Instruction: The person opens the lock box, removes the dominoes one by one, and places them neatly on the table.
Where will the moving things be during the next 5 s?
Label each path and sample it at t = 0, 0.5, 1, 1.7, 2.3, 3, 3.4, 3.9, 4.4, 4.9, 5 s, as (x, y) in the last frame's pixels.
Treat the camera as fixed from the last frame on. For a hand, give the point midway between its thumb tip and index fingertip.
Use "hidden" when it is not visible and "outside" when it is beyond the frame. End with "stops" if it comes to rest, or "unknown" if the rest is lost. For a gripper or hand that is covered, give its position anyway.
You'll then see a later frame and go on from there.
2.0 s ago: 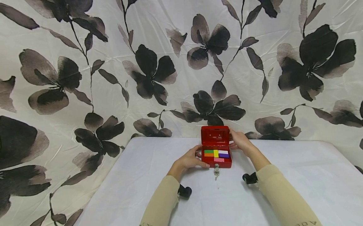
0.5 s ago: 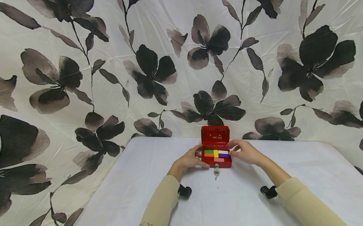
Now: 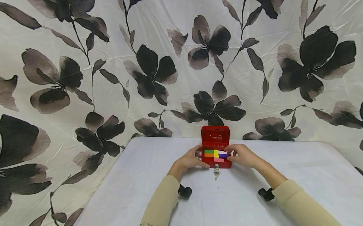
right hand: (219, 154) (217, 158) (217, 159) (214, 158) (213, 158) (214, 161) (213, 161) (212, 158) (210, 158) stops

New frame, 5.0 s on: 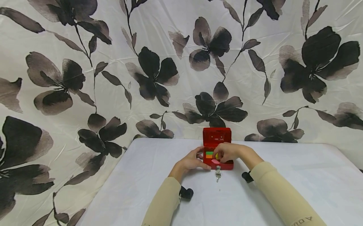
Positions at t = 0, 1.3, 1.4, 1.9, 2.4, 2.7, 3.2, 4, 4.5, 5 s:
pink domino: (216, 161) (209, 161) (209, 161) (208, 161) (208, 160) (209, 159) (209, 157) (215, 150) (227, 149) (238, 150)
right hand: (210, 160) (204, 160) (203, 160) (203, 161) (203, 159) (203, 159) (203, 157) (209, 149) (221, 148) (231, 149)

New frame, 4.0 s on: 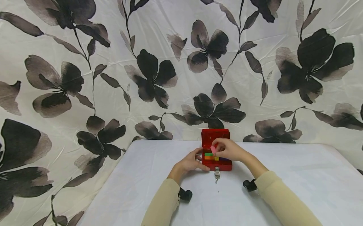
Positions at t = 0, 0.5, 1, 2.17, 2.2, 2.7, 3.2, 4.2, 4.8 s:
pink domino: (214, 151) (226, 150) (237, 151) (236, 153) (236, 153) (236, 154) (236, 155) (236, 155) hidden
right hand: (207, 150) (219, 149) (229, 150) (229, 154) (229, 154) (229, 155) (231, 155) (223, 154) (218, 158)

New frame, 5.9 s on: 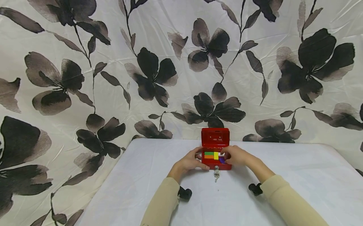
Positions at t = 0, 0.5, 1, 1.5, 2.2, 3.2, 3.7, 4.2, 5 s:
purple domino: (222, 160) (222, 160) (222, 159) (222, 160) (222, 159) (224, 156) (226, 153) (232, 152) (243, 151)
right hand: (217, 159) (216, 160) (216, 160) (216, 160) (216, 160) (217, 156) (219, 154) (225, 153) (235, 152)

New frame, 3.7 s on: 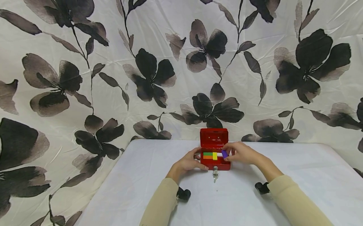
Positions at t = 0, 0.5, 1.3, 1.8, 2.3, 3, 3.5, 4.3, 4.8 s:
purple domino: (225, 154) (231, 152) (242, 151) stops
right hand: (217, 154) (223, 153) (234, 152) (234, 154) (234, 155) (233, 155) (234, 154) (239, 155) (232, 155)

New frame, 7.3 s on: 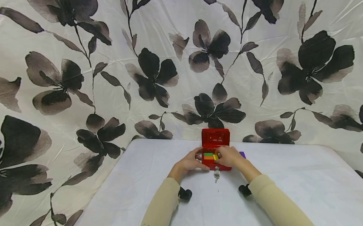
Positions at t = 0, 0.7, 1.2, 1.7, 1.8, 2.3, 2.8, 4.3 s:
yellow domino: (216, 157) (216, 159) (217, 161) (217, 160) (217, 160) (217, 158) (219, 155) (242, 151)
right hand: (210, 159) (210, 160) (212, 160) (211, 160) (212, 160) (211, 158) (212, 155) (235, 152)

